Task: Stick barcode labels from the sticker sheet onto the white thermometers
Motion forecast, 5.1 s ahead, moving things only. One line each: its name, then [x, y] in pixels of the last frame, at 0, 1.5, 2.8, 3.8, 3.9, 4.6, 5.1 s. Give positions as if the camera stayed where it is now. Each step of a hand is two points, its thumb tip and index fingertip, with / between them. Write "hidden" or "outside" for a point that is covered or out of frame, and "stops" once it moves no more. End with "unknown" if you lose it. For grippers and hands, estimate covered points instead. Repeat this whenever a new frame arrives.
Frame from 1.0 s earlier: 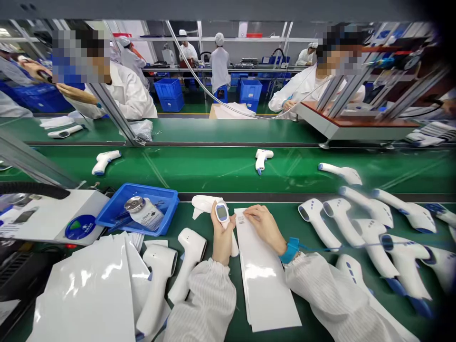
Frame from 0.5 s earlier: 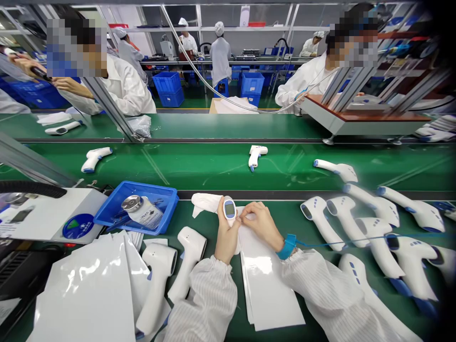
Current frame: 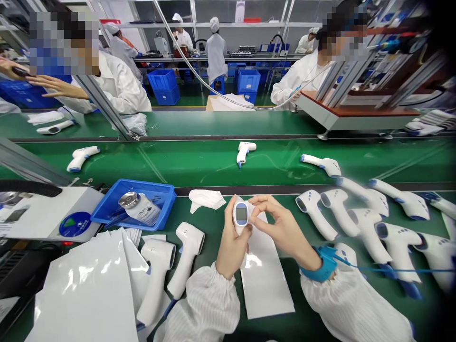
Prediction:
white infrared thermometer: [241, 219] [241, 220] [237, 221] [235, 224] [235, 227] [236, 222] [233, 221]
right hand: [250, 219]/[252, 222] [247, 211]/[248, 213] [246, 211]/[247, 213] [243, 225]/[247, 216] [244, 221]/[248, 212] [240, 215]/[238, 205] [242, 214]/[240, 208]

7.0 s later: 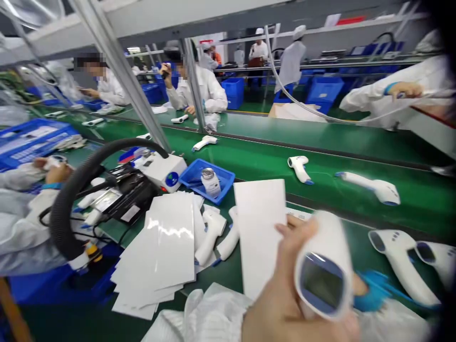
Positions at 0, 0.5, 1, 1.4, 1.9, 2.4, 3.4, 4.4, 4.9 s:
white infrared thermometer: hidden [349, 242] [346, 228] [297, 218] [295, 219] [312, 224] [322, 218] [322, 224] [321, 224]
white infrared thermometer: [372, 187] [372, 187] [351, 173] [356, 245] [383, 230] stops

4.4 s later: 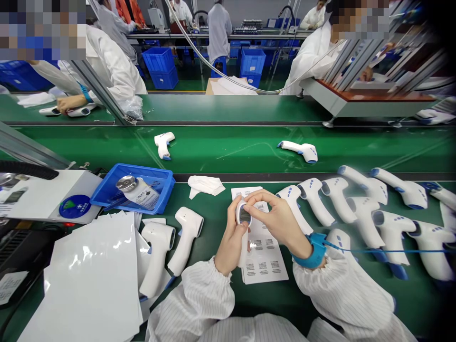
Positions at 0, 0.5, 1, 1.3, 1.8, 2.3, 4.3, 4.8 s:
white infrared thermometer: [243, 222] [242, 222] [239, 218] [237, 213] [156, 152] stops
white infrared thermometer: [300, 150] [300, 150] [300, 150] [300, 150] [271, 148] [240, 214] hidden outside
left hand: [246, 219]/[239, 196] [245, 222]/[238, 197] [245, 230]/[235, 197] [247, 232]/[226, 190] [226, 215]/[226, 198] [230, 211]/[225, 192] outside outside
right hand: [245, 205]/[248, 210] [240, 214]/[241, 200] [238, 210]/[236, 199] [235, 227]/[226, 215] [245, 143]/[250, 139] [250, 202]/[241, 183] unknown

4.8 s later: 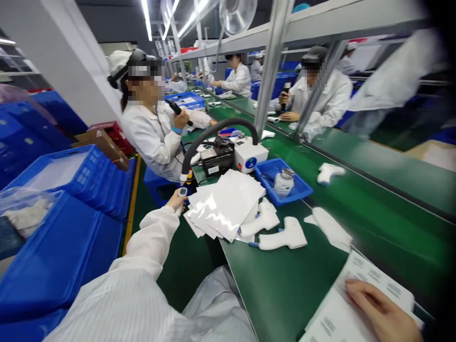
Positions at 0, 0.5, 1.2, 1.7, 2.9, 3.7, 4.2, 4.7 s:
white infrared thermometer: [182, 197] [247, 206] outside outside outside outside outside [455, 231]
white infrared thermometer: hidden hidden hidden hidden hidden hidden [394, 219] [329, 259]
left hand: [192, 191]/[191, 192] [240, 210]/[223, 184] [400, 323]/[399, 275] [394, 321]/[397, 274] [390, 300]/[392, 270] [395, 301]/[409, 278] [365, 249]/[358, 236] [335, 217]/[326, 208]
right hand: [348, 286]/[349, 288] [363, 301]/[367, 315] [411, 305]/[415, 313] [419, 296]/[423, 304] [426, 301]/[433, 310] [419, 302]/[429, 307] [408, 225]/[427, 232] [353, 264]/[355, 248]

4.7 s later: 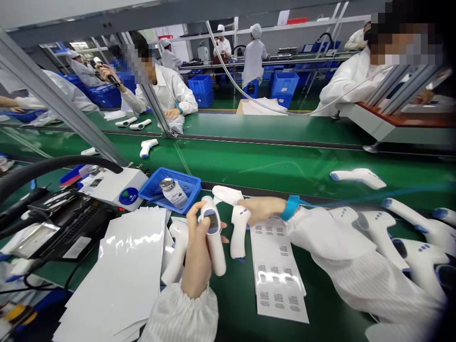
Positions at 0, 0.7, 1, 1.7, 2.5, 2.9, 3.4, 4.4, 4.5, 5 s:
white infrared thermometer: [212, 231] [238, 226] [242, 228] [250, 229] [255, 161] [257, 158] stops
white infrared thermometer: [239, 228] hidden hidden hidden [231, 222] stops
white infrared thermometer: [360, 178] [360, 178] [360, 178] [360, 178] [360, 178] [294, 169] [276, 234] [260, 224] [262, 224] [268, 231]
left hand: [207, 213]/[203, 204] [240, 220]/[237, 207] [240, 217]/[238, 206] [253, 239]/[246, 211] [253, 229]/[232, 201] [240, 230]/[243, 211] [249, 219]/[254, 206] [263, 225]/[249, 204] [266, 227]/[250, 203] [274, 239]/[257, 208]
right hand: [248, 218]/[242, 207] [250, 226]/[255, 227] [249, 234]/[253, 220] [252, 213]/[243, 211] [250, 175]/[254, 167] [302, 169]/[308, 165] [279, 217]/[266, 202] [273, 247]/[272, 249] [274, 258]/[275, 261] [272, 225]/[274, 229]

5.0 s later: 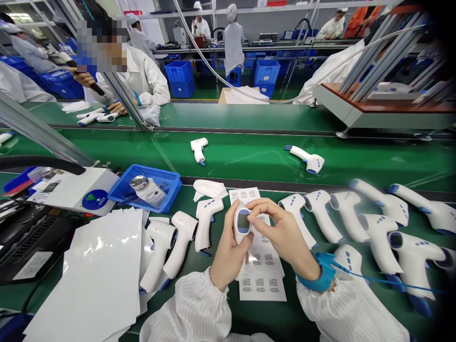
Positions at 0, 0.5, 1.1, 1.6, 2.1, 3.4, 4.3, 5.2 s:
white infrared thermometer: [242, 224] [242, 224] [242, 224] [240, 228] [239, 226] [230, 224] [234, 228] [263, 150]
white infrared thermometer: [306, 158] [306, 158] [306, 158] [306, 158] [306, 158] [306, 158] [306, 158] [212, 154]
left hand: [253, 230]/[237, 200] [252, 233]/[237, 200] [252, 233]/[238, 200] [245, 227]/[236, 202] [243, 226]/[236, 202] [232, 218]/[232, 206] [248, 242]/[236, 203] [236, 236]/[238, 221]
right hand: [250, 216]/[252, 220] [248, 214]/[249, 217] [247, 212]/[248, 216] [246, 213]/[246, 215] [246, 213]/[247, 216] [242, 220]/[247, 226] [239, 214]/[239, 206] [211, 153]/[219, 149]

